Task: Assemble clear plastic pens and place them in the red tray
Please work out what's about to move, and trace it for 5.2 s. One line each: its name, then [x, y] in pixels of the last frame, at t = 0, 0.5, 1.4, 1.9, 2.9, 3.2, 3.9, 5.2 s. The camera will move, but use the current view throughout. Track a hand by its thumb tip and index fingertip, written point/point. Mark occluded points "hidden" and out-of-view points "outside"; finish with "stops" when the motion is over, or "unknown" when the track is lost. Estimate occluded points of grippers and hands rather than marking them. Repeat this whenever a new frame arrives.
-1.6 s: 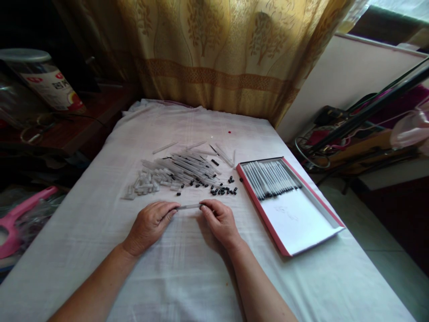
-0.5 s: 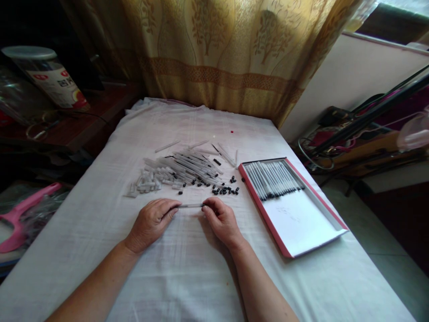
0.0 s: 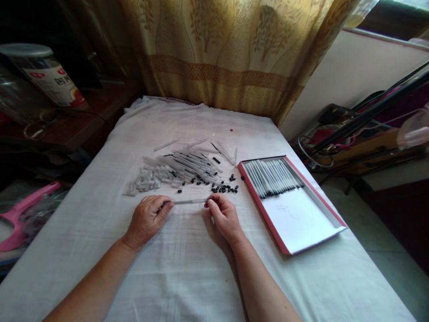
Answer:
clear plastic pen: [188, 202] [187, 202] [187, 200] [195, 201] [195, 196] [193, 196] [188, 201] [274, 177]
clear pen cap: hidden hidden hidden [132, 189] [165, 189] [168, 192] [172, 197] hidden
left hand: [172, 204]/[171, 205] [172, 204]/[171, 202] [173, 205]/[173, 202] [130, 192]/[132, 189] [169, 189]/[163, 187] [174, 192]/[169, 190] [179, 195]/[177, 193] [178, 196]/[176, 191]
right hand: [209, 201]/[207, 205] [207, 202]/[205, 206] [203, 205]/[203, 197] [214, 203]/[215, 199] [213, 201]/[210, 196] [212, 200]/[210, 196] [204, 207]/[197, 205] [279, 181]/[277, 181]

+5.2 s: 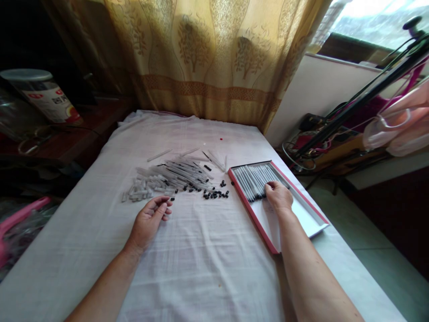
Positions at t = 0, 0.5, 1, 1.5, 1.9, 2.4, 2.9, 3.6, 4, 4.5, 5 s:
clear plastic pen: hidden hidden hidden hidden [201, 181] [204, 191] [190, 209] [179, 203] [177, 200] [185, 198] [186, 200]
black ink refill: hidden hidden hidden hidden hidden hidden hidden [201, 181] [208, 183] [217, 183] [207, 187]
left hand: [171, 203]/[169, 199] [170, 203]/[169, 200] [170, 205]/[170, 200] [170, 205]/[170, 201] [171, 205]/[171, 201] [176, 212]/[177, 198] [183, 218]/[186, 208] [175, 211]/[178, 202] [171, 210]/[176, 197] [172, 210]/[174, 203] [175, 211]/[176, 204]
right hand: [267, 185]/[265, 185] [246, 176]/[243, 175] [207, 187]/[206, 186] [208, 188]/[209, 186] [213, 187]/[212, 185] [219, 193]/[219, 194] [203, 202]/[202, 203] [212, 186]/[211, 186] [222, 181]/[221, 182] [242, 171]/[242, 175] [220, 176]/[221, 181]

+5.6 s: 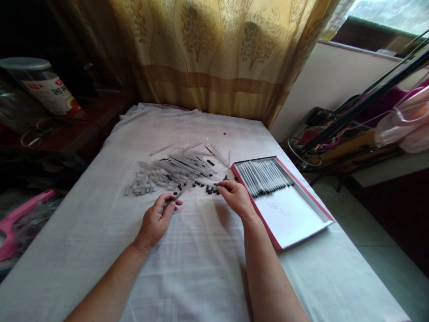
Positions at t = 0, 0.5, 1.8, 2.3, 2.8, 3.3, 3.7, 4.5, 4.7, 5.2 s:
clear plastic pen: [179, 195] [184, 196] [189, 199] [189, 200] [192, 204] [194, 205] [194, 205] [196, 200] stops
left hand: [175, 203]/[175, 199] [177, 205]/[176, 200] [179, 207]/[180, 202] [179, 208]/[180, 204] [181, 209]/[182, 207] [182, 211]/[183, 208] [182, 210]/[184, 208] [177, 207]/[176, 210] stops
right hand: [217, 186]/[214, 185] [211, 191]/[210, 190] [202, 194]/[200, 190] [202, 195]/[199, 195] [205, 194]/[208, 208] [209, 201]/[205, 200] [208, 204]/[205, 200] [216, 199]/[214, 197] [214, 198]/[213, 205] [214, 199]/[211, 201]

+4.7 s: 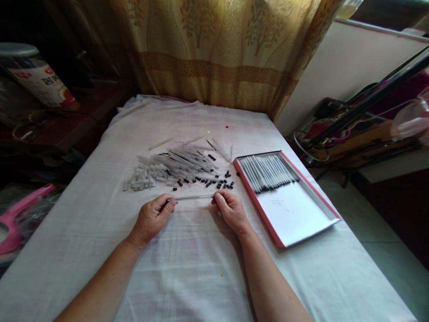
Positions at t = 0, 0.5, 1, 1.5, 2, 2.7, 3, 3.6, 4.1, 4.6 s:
clear plastic pen: [194, 198] [194, 197] [193, 199] [194, 199] [194, 200] [197, 198] [200, 197] [192, 201] [191, 204] [189, 207]
clear pen cap: hidden hidden hidden hidden hidden hidden [165, 190] [173, 201] [176, 205] hidden
left hand: [174, 201]/[175, 205] [175, 202]/[175, 204] [175, 205]/[176, 202] [178, 203]/[176, 201] [178, 204]/[180, 202] [169, 186]/[168, 182] [168, 191]/[166, 189] [174, 204]/[175, 200] [176, 206]/[178, 202] [176, 209]/[180, 205]
right hand: [215, 195]/[213, 201] [215, 196]/[212, 197] [216, 196]/[214, 203] [214, 196]/[212, 201] [209, 201]/[207, 194] [209, 200]/[205, 201] [211, 199]/[206, 198] [208, 203]/[204, 203] [207, 205]/[201, 204] [201, 208]/[195, 207]

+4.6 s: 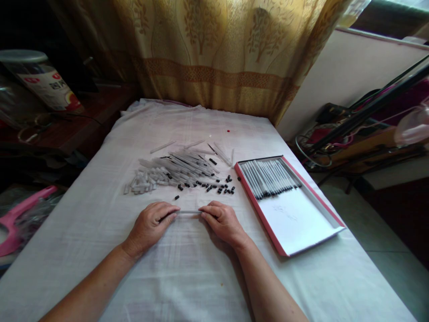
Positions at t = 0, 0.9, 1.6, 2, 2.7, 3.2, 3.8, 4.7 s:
clear plastic pen: [189, 212] [261, 176] [253, 175] hidden hidden hidden hidden hidden
clear plastic pen: hidden hidden hidden hidden [199, 188] [181, 194] [179, 197] [182, 199]
black ink refill: hidden hidden hidden hidden hidden [196, 182] [205, 181] [210, 192]
left hand: [176, 213]/[180, 210] [173, 209]/[178, 197] [172, 209]/[177, 200] [172, 207]/[177, 200] [170, 207]/[172, 192] [169, 205]/[172, 201] stops
right hand: [201, 213]/[195, 212] [261, 179]/[262, 178] [252, 180]/[250, 179] [220, 172]/[220, 171] [218, 189]/[216, 189] [204, 188]/[200, 185] [219, 183]/[217, 183] [237, 183]/[238, 185]

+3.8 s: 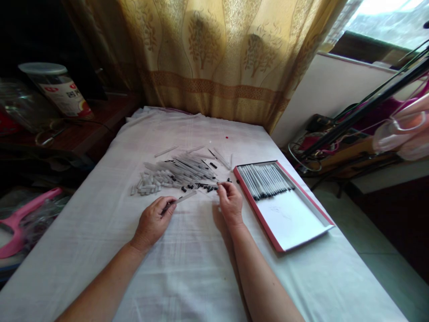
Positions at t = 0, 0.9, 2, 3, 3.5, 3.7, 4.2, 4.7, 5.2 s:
clear plastic pen: [184, 198] [187, 200] [186, 200] [181, 196] [193, 206] [192, 207] [193, 209] [193, 209] [192, 205]
black ink refill: [208, 183] [213, 192] hidden hidden hidden hidden hidden hidden hidden
small black pen plug: hidden hidden hidden [202, 186] [206, 204] [206, 205] [206, 208] [205, 209] [210, 203]
left hand: [175, 205]/[176, 202] [176, 207]/[178, 204] [176, 206]/[178, 203] [171, 204]/[172, 200] [180, 213]/[184, 207] [181, 213]/[185, 208] [181, 214]/[186, 209] [182, 213]/[185, 209] [177, 210]/[177, 208]
right hand: [221, 185]/[219, 185] [238, 184]/[238, 186] [205, 190]/[200, 187] [204, 194]/[200, 190] [207, 204]/[207, 202] [206, 205]/[205, 204] [206, 205]/[205, 212] [207, 206]/[204, 211] [211, 204]/[209, 204]

